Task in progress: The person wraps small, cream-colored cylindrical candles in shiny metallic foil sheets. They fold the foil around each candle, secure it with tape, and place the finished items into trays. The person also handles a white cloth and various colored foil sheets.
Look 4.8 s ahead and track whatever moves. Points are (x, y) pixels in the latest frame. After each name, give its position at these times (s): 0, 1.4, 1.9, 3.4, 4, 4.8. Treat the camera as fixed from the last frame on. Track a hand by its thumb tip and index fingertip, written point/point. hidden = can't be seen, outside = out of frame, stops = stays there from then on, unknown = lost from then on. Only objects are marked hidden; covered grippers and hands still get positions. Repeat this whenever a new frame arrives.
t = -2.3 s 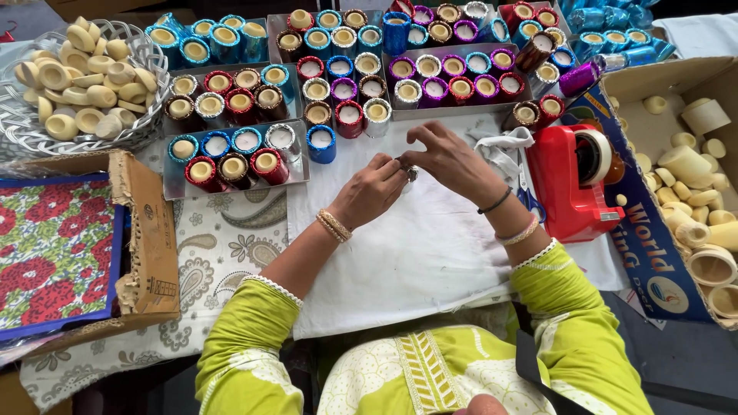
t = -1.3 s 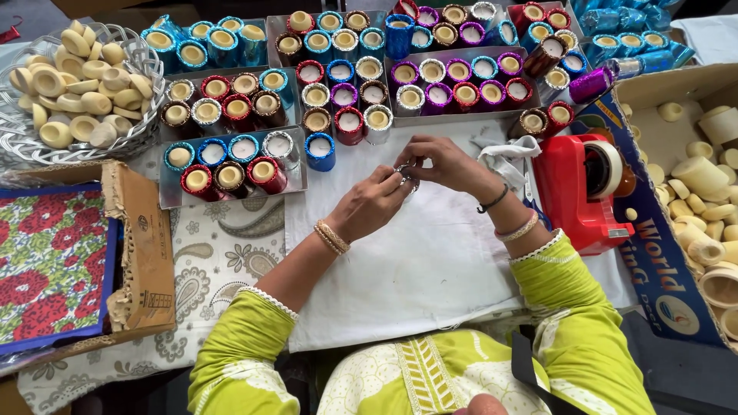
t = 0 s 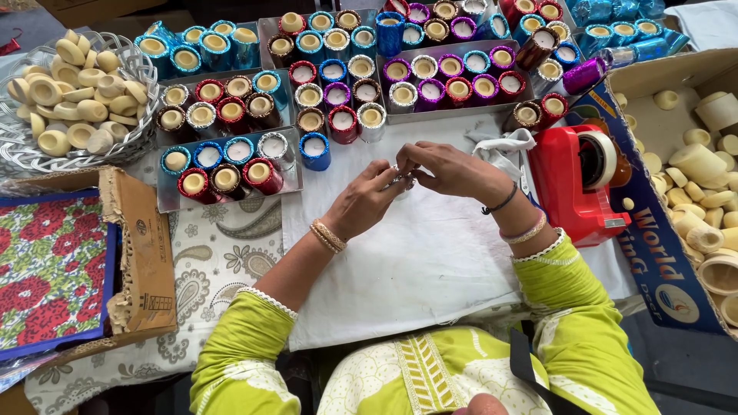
silver foil-wrapped candle: (404, 178) (400, 183) (397, 180) (388, 170) stops
left hand: (396, 191)/(410, 180) (397, 195)/(400, 171) (396, 197)/(399, 178) (388, 187)/(389, 167) stops
right hand: (410, 177)/(405, 166) (425, 183)/(409, 177) (528, 172)/(527, 161) (607, 227)/(630, 216) (593, 240)/(594, 241) (391, 159)/(393, 158)

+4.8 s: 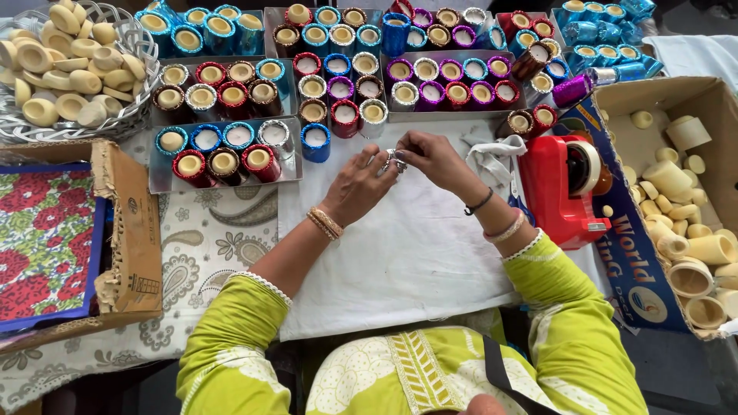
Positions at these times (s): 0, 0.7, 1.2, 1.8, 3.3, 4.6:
left hand: (392, 178)/(392, 164) (392, 177)/(385, 169) (392, 181)/(391, 154) (391, 180)/(395, 159) (391, 181)/(392, 155) (392, 177)/(382, 145)
right hand: (398, 154)/(400, 154) (394, 156)/(397, 140) (395, 156)/(399, 148) (404, 163)/(403, 150) (402, 186)/(404, 169) (405, 169)/(409, 121)

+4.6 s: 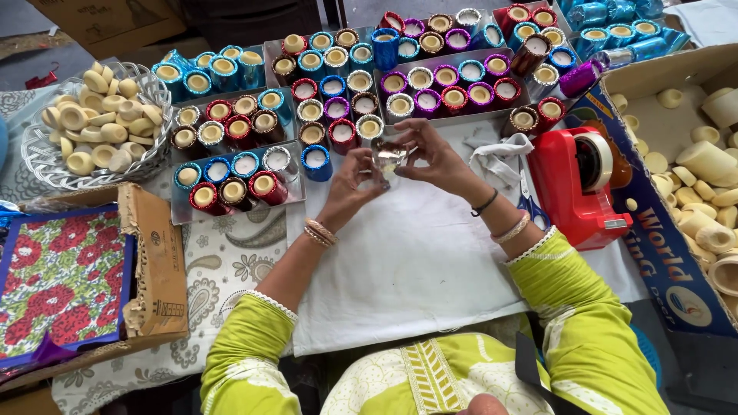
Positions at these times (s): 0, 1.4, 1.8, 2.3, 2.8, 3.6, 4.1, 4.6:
silver foil-wrapped candle: (389, 158) (388, 178) (390, 180) (390, 175) stops
left hand: (387, 184)/(375, 153) (386, 180)/(373, 164) (384, 178)/(381, 176) (387, 191)/(385, 180) stops
right hand: (398, 174)/(396, 127) (397, 181)/(392, 168) (392, 180)/(393, 168) (400, 195)/(391, 182) (403, 195)/(398, 182) (397, 171)/(390, 160) (397, 179)/(398, 172) (393, 168)/(393, 162)

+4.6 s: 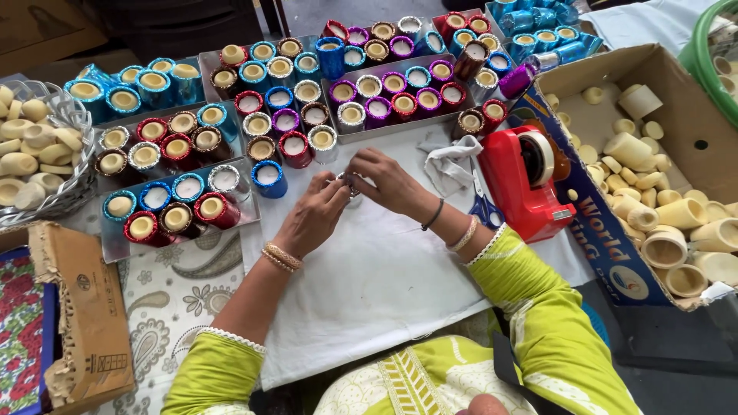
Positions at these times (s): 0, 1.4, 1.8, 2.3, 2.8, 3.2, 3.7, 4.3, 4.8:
left hand: (346, 201)/(347, 194) (344, 205)/(346, 183) (342, 205)/(343, 179) (341, 202)/(342, 177) (348, 202)/(343, 185) (344, 197)/(345, 183) (343, 198)/(346, 190) (351, 203)/(346, 178) (351, 205)/(344, 179)
right hand: (350, 181)/(350, 175) (363, 178)/(355, 174) (364, 177)/(356, 173) (368, 171)/(355, 167) (356, 202)/(352, 189) (357, 202)/(351, 178) (357, 202)/(353, 188) (353, 171)/(345, 167) (353, 176)/(351, 167)

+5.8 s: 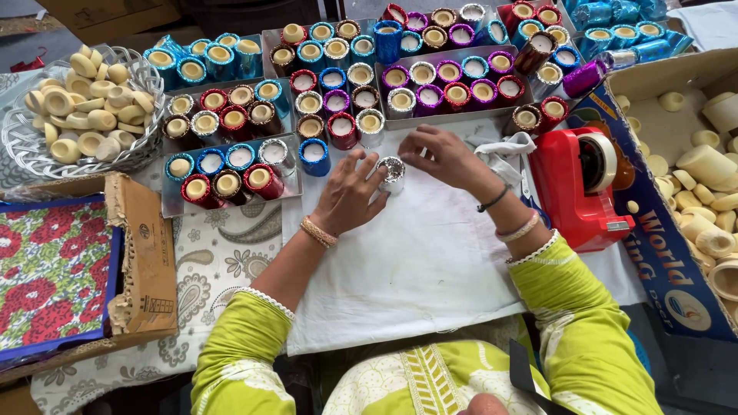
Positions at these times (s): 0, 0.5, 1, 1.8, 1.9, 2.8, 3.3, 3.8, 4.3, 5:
silver foil-wrapped candle: (391, 174) (391, 174) (392, 174) (390, 174) (389, 176) (385, 176) (396, 162) (402, 163) (397, 157) (405, 169)
left hand: (384, 194)/(383, 168) (384, 188)/(387, 176) (387, 192)/(384, 166) (386, 195)/(383, 169) (386, 195)/(383, 169) (383, 192)/(380, 157) (268, 110)/(269, 117) (55, 115)/(56, 114) (67, 98)/(75, 95) (154, 60)/(161, 54)
right hand: (402, 160)/(404, 153) (404, 189)/(400, 178) (401, 193)/(397, 172) (401, 193)/(394, 173) (403, 191)/(394, 165) (399, 196)/(375, 144) (394, 182)/(381, 140) (398, 168)/(386, 145) (398, 164)/(386, 147) (416, 127)/(386, 141)

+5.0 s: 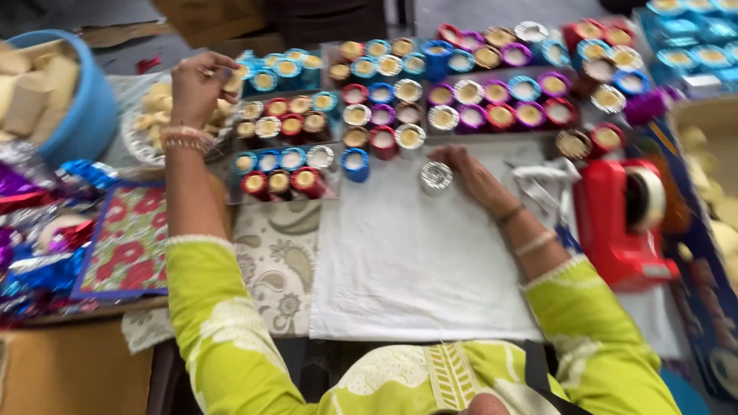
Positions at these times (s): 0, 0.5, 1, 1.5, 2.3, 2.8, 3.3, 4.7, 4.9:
small cream round candle cap: (232, 81) (432, 171) (430, 168) (433, 172) (443, 173) (441, 174) (439, 180) stops
small white cloth: (542, 184) (542, 184) (523, 192) (448, 178) (456, 155) (505, 185) (522, 173) stops
left hand: (231, 69)/(237, 64) (431, 185)/(440, 158) (434, 182)/(427, 147) (444, 186)/(428, 140) (449, 188)/(435, 157) (440, 188)/(438, 152) (431, 193)/(441, 174) (423, 193)/(436, 176) (418, 190)/(427, 181)
right hand: (460, 148)/(430, 158) (466, 152)/(431, 162) (518, 202)/(521, 182) (451, 182)/(448, 169) (460, 164)/(450, 152) (510, 159)/(516, 161) (462, 170)/(464, 165) (470, 161)/(463, 159) (475, 157)/(466, 160)

